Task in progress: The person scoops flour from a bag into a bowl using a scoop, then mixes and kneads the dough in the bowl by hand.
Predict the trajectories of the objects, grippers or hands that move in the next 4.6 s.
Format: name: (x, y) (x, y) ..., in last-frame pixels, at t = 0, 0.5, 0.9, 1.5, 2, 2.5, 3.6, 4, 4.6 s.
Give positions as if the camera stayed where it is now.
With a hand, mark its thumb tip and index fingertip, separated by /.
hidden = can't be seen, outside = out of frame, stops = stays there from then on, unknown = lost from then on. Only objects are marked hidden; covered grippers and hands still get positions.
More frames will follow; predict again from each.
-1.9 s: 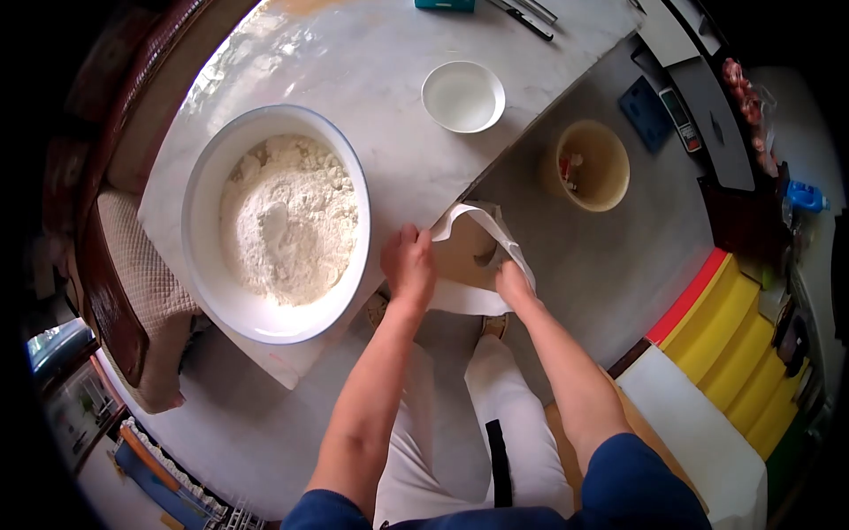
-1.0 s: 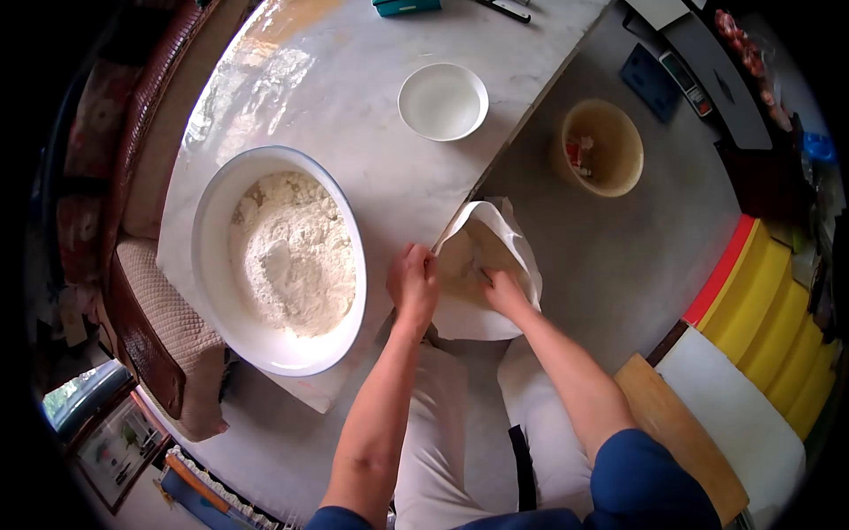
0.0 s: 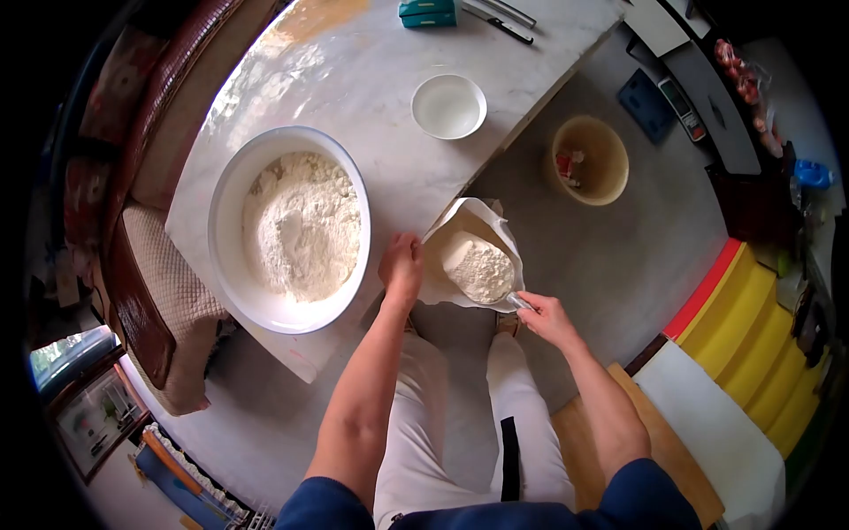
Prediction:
metal flour scoop: (480, 269) (439, 297) (236, 280) (211, 278) (189, 274) (228, 261) (490, 248) (463, 266) (452, 264)
left hand: (416, 245)/(415, 242) (378, 327)/(371, 322) (261, 329)/(252, 307) (250, 273)/(260, 255) (257, 263)/(258, 248) (265, 296)/(259, 280) (314, 277)/(304, 264) stops
right hand: (519, 311)/(514, 294) (518, 363)/(507, 332) (270, 313)/(270, 293) (213, 295)/(227, 290) (193, 301)/(206, 296) (255, 305)/(268, 277) (498, 259)/(502, 257) (473, 262)/(477, 262) (462, 261)/(466, 244)

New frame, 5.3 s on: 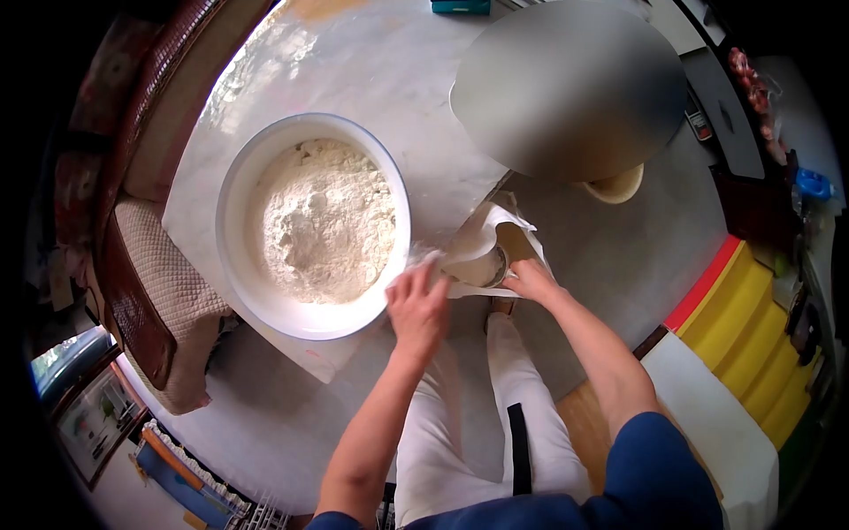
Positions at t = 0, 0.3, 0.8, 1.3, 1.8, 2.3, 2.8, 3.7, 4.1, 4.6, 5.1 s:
metal flour scoop: (479, 266) (497, 267) (507, 270) (514, 278) (467, 317) (342, 283) (362, 268) (375, 244) (384, 238) (376, 253) (368, 255)
white flour bag: (488, 252) (503, 250) (506, 250) (506, 254) (496, 251) stops
left hand: (438, 292)/(443, 280) (470, 285)/(471, 276) (450, 270)/(454, 255) (446, 274)/(451, 249) (384, 345)/(380, 326) (295, 263)/(252, 248) (337, 233)/(316, 201) (336, 274)/(330, 248) (351, 236)/(363, 207) (304, 180)/(304, 165) (307, 268)/(303, 250)
right hand: (507, 281)/(513, 276) (523, 287)/(534, 283) (545, 295)/(551, 289) (557, 303)/(564, 295) (529, 362)/(542, 346) (387, 352)/(411, 343) (399, 337)/(419, 328) (425, 308)/(444, 299) (428, 304)/(444, 292) (413, 319)/(430, 306) (400, 322)/(417, 313)

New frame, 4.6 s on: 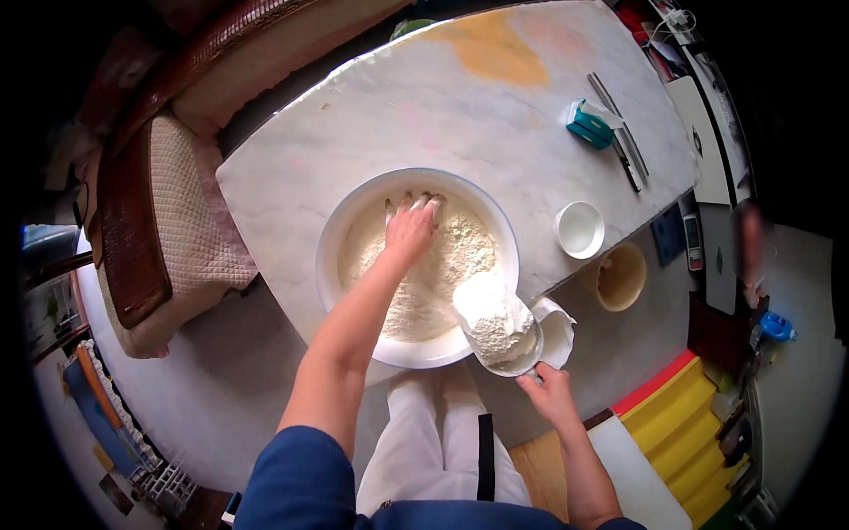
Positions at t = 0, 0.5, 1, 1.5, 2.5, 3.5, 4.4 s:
left hand: (431, 228)/(433, 213) (412, 306)/(410, 288) (409, 257)/(407, 247) (386, 311)/(372, 303) (419, 296)/(427, 289) (426, 272)/(412, 264) (406, 282)/(405, 274)
right hand: (520, 378)/(527, 371) (513, 378)/(519, 373) (506, 382)/(514, 376) (507, 382)/(517, 382) (510, 382)/(518, 380) (512, 389)/(519, 385) (515, 392)/(520, 387)

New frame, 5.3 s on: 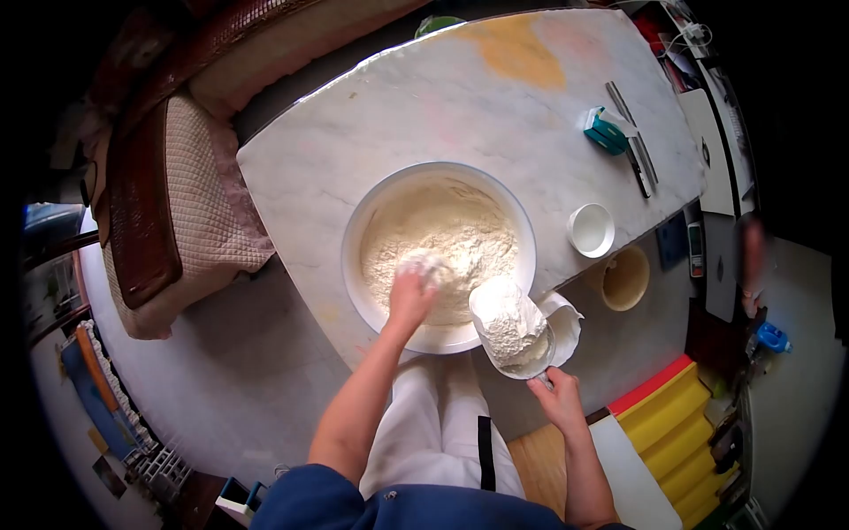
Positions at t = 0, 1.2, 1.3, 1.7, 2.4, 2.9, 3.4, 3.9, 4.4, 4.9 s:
left hand: (436, 282)/(429, 261) (445, 277)/(460, 265) (434, 263)/(449, 251) (466, 224)/(467, 208) (464, 279)/(465, 263) (446, 276)/(451, 270) (438, 237)/(425, 218) (434, 293)/(413, 278) (436, 250)/(427, 240) (492, 261)/(477, 230)

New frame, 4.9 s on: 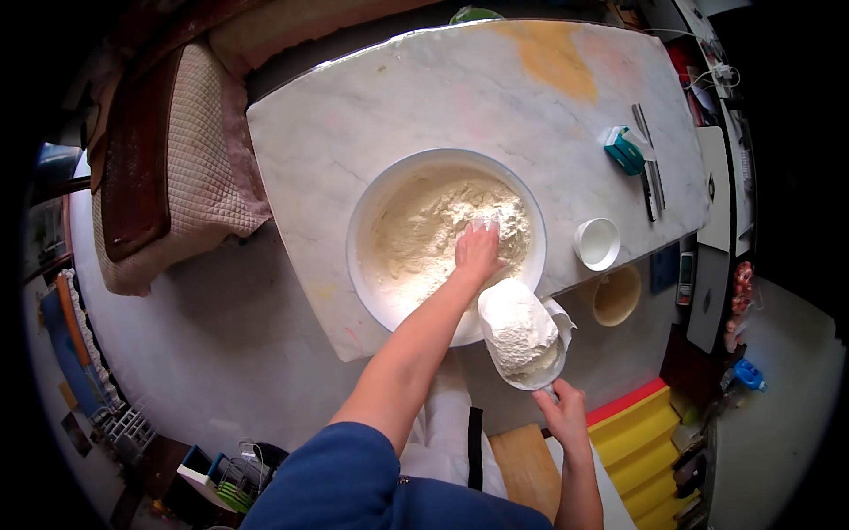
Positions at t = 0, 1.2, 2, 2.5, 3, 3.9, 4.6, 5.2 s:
left hand: (502, 261)/(491, 227) (466, 281)/(469, 262) (442, 222)/(455, 212) (505, 255)/(502, 241) (430, 263)/(439, 256) (467, 275)/(458, 250) (460, 230)/(448, 220) (413, 276)/(393, 268)

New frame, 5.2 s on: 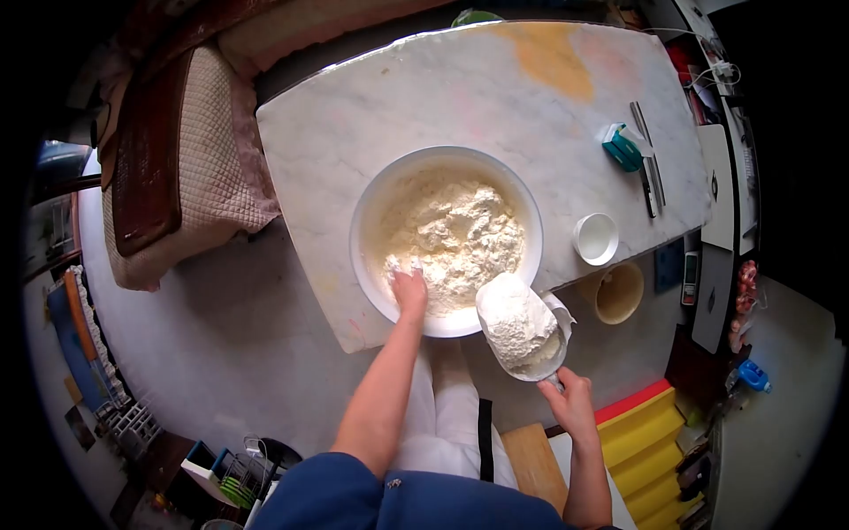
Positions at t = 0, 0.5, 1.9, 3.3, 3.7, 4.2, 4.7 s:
metal flour scoop: (520, 327) (527, 328) (529, 328) (529, 333) (534, 333) stops
left hand: (416, 267)/(397, 260) (429, 221)/(442, 215) (466, 227)/(450, 211) (418, 266)/(426, 254) (464, 301)/(479, 296) (456, 213)/(465, 195) (501, 267)/(501, 249)

